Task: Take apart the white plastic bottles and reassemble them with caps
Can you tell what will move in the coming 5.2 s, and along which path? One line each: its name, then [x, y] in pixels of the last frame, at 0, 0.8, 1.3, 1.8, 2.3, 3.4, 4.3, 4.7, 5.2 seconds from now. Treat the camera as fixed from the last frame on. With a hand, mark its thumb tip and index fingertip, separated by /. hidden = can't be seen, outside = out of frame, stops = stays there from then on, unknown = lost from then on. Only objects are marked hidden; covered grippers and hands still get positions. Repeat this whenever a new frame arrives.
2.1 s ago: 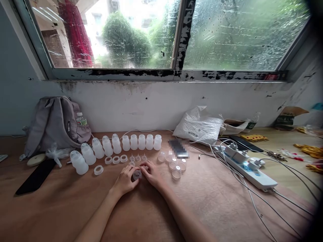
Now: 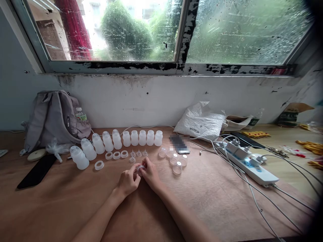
white plastic bottle: [127, 138] [127, 138] [127, 138] [126, 137] [125, 149] [134, 165] [134, 167] [134, 167] [135, 170]
white screw ring: [139, 169] [132, 166] [133, 166] [142, 157] [144, 155] [147, 158] [145, 163] [145, 164] [143, 160]
clear silicone nipple: [140, 169] [136, 166] [137, 166] [146, 158] [147, 157] [151, 158] [150, 162] [149, 163] [147, 157]
left hand: [137, 175]/[141, 165] [131, 161]/[136, 163] [134, 161]/[136, 164] [130, 141]/[127, 134] [129, 151]/[129, 148] [137, 169]/[137, 159] [136, 171]/[137, 160] [137, 172]/[138, 161] [135, 161]/[141, 163]
right hand: [143, 169]/[143, 167] [139, 165]/[139, 169] [141, 165]/[140, 168] [148, 158]/[148, 161] [150, 157]/[150, 158] [153, 156]/[153, 158] [151, 159]/[152, 162] [150, 158]/[155, 166] [147, 161]/[144, 156]

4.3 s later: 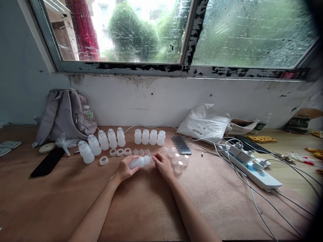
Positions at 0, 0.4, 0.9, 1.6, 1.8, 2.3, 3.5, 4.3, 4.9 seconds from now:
white plastic bottle: [137, 163] [137, 163] [138, 165] [141, 167] [143, 164] [142, 168] [140, 163] [144, 168] [147, 163]
clear plastic cap: [178, 168] [178, 168] [178, 168] [178, 168] [178, 168] [178, 168] [155, 154] [156, 161] [157, 157]
left hand: [139, 167]/[140, 157] [140, 168]/[141, 158] [138, 158]/[143, 160] [146, 167]/[147, 164] [147, 168]/[146, 157] [146, 164]/[148, 165] [142, 168]/[141, 155] [144, 172]/[145, 160] [145, 167]/[146, 155]
right hand: [153, 157]/[154, 160] [153, 156]/[157, 164] [149, 158]/[146, 154] [150, 156]/[147, 154] [150, 156]/[147, 155] [152, 156]/[147, 152] [160, 152]/[159, 149] [157, 161]/[156, 157] [154, 164]/[158, 151]

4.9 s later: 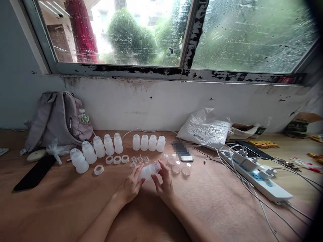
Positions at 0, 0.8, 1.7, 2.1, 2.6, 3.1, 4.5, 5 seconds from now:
white plastic bottle: [146, 173] [143, 174] [127, 145] stops
white screw ring: [153, 169] [142, 165] [127, 138] stops
white screw ring: [99, 169] [99, 169] [99, 169] hidden hidden hidden [138, 174] [140, 176]
clear silicone nipple: [133, 165] [133, 165] [133, 165] [133, 165] [133, 165] hidden [138, 175] [140, 176]
clear plastic cap: [157, 167] [142, 162] hidden hidden hidden [126, 134] stops
left hand: [144, 178]/[145, 164] [144, 167]/[143, 158] [129, 135]/[127, 134] [128, 135]/[127, 133] [128, 135]/[128, 130] [108, 169]/[107, 160] [142, 177]/[143, 166] [139, 167]/[140, 171]
right hand: [154, 174]/[158, 160] [156, 169]/[158, 159] [157, 168]/[156, 161] [151, 171]/[150, 171] [151, 173]/[149, 174] [134, 180]/[130, 170] [150, 165]/[146, 166] [144, 176]/[141, 170]

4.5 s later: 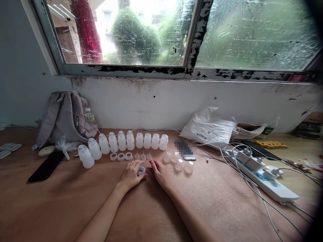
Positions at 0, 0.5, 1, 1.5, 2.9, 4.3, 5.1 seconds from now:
white plastic bottle: [139, 141] [139, 141] [139, 141] [139, 141] [139, 141] [142, 164] [141, 164]
white screw ring: [141, 171] [143, 172] [148, 168] [149, 170] hidden [156, 157] [149, 163]
clear silicone nipple: [141, 171] [143, 172] [148, 168] [149, 169] hidden [159, 159] [154, 162]
left hand: [145, 174]/[146, 163] [142, 164]/[144, 167] [148, 173]/[148, 166] [147, 175]/[149, 166] [140, 159]/[139, 153] [146, 170]/[141, 157] [136, 168]/[141, 161]
right hand: [152, 162]/[149, 163] [147, 172]/[144, 167] [150, 168]/[152, 170] [151, 170]/[152, 167] unknown

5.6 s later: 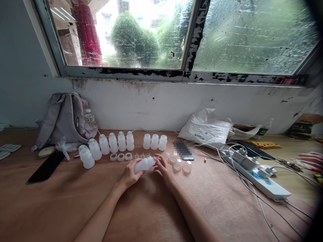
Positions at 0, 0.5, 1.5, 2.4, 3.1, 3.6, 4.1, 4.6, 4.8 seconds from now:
white plastic bottle: [142, 166] [144, 171] [141, 164] [140, 163] [143, 168] [144, 170] [143, 170] [144, 173] [143, 173]
white screw ring: [151, 161] [153, 163] [148, 158] [147, 157] [152, 165] [154, 166] [154, 166] [155, 169] [155, 170]
clear silicone nipple: [154, 160] [153, 158] [152, 156] [151, 154] [156, 164] [158, 165] hidden hidden hidden
clear plastic cap: [166, 157] [166, 157] [163, 156] [161, 158] [160, 164] [159, 165] [158, 165] [159, 169] [159, 169]
left hand: [143, 170]/[143, 161] [147, 171]/[147, 166] [142, 169]/[140, 159] [140, 168]/[140, 158] [144, 174]/[145, 163] [146, 176]/[146, 164] [147, 175]/[146, 165] [147, 178]/[146, 169] [148, 178]/[146, 169]
right hand: [157, 160]/[154, 159] [155, 161]/[151, 158] [166, 160]/[166, 150] [160, 157]/[161, 153] [164, 153]/[164, 161] [161, 154]/[158, 162] [161, 156]/[160, 164] [161, 160]/[157, 166] [161, 161]/[157, 167]

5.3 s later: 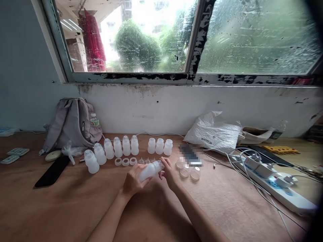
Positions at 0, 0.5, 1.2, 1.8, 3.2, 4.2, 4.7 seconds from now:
white plastic bottle: [147, 173] [144, 144] [135, 147] [143, 146] stops
white screw ring: [156, 167] [146, 137] [135, 140] [143, 140] stops
clear plastic cap: [160, 165] [148, 134] [135, 137] [143, 137] stops
white screw ring: [133, 161] [133, 161] [133, 161] [135, 165] [149, 173] [153, 170] [153, 172]
clear silicone nipple: [154, 162] [154, 162] [154, 162] [153, 162] [149, 173] [153, 171] [153, 173]
left hand: [149, 177]/[148, 166] [138, 167]/[137, 162] [133, 167]/[134, 161] [136, 168]/[136, 166] [152, 179]/[150, 166] [149, 170]/[151, 167] [149, 176]/[152, 171]
right hand: [161, 159]/[159, 162] [146, 133]/[146, 130] [141, 137]/[141, 137] [154, 156]/[153, 155] [156, 169]/[154, 169] [156, 172]/[154, 171] [155, 173]/[156, 175]

